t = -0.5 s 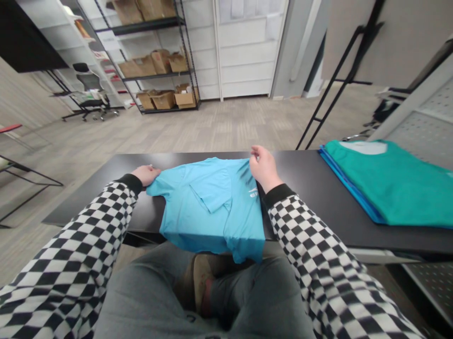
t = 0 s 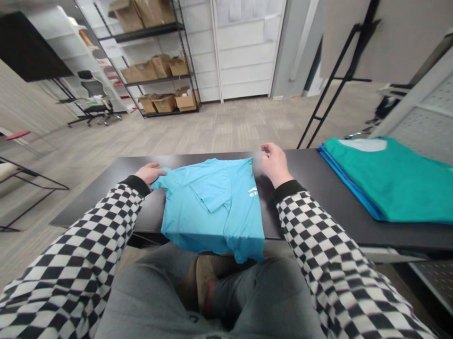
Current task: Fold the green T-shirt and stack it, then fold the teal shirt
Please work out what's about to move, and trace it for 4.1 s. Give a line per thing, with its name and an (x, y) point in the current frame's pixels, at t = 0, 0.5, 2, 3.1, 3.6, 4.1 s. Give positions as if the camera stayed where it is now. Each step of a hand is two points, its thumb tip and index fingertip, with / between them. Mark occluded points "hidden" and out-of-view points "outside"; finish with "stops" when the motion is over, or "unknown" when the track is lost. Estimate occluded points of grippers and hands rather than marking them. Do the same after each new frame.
light blue T-shirt: (211, 202) hidden (233, 204) (228, 210) (223, 215) (229, 212)
right hand: (264, 157)/(258, 147) (261, 160)/(254, 150) (255, 172)/(251, 169) (213, 189)/(210, 177) stops

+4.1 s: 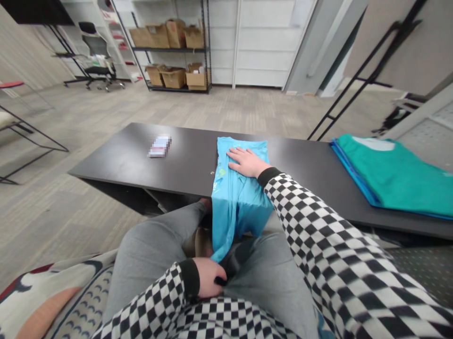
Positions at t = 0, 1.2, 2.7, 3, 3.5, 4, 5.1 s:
left hand: (219, 285)/(226, 279) (222, 163)/(228, 157) (231, 170)/(229, 155) stops
right hand: (228, 164)/(226, 153) (244, 179)/(248, 184) (221, 217)/(226, 212) (218, 212)/(219, 209) (217, 214)/(214, 213) (220, 218)/(221, 216) (242, 201)/(235, 208)

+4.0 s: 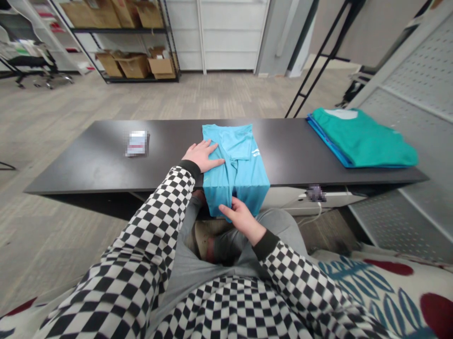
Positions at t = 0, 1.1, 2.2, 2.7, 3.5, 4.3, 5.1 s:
left hand: (223, 160)/(216, 144) (223, 158)/(216, 143) (223, 158)/(216, 143) (216, 155)/(219, 145) (237, 174)/(233, 153) (228, 174)/(230, 154) (221, 227)/(224, 225)
right hand: (219, 206)/(219, 204) (237, 185)/(232, 193) (229, 206)/(230, 208) (231, 211)/(227, 211) (243, 162)/(247, 149) (250, 161)/(250, 150) (278, 195)/(274, 191)

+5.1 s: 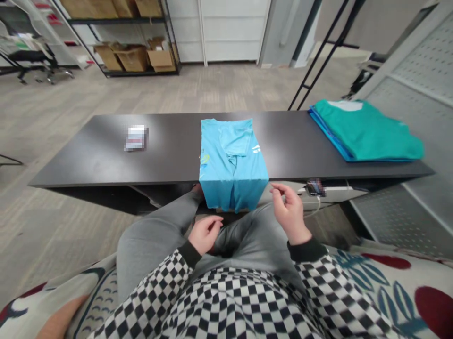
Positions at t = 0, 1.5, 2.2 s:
left hand: (219, 220)/(223, 219) (231, 187)/(233, 190) (228, 204)/(227, 205)
right hand: (276, 189)/(272, 185) (248, 163)/(244, 157) (249, 164)/(244, 158)

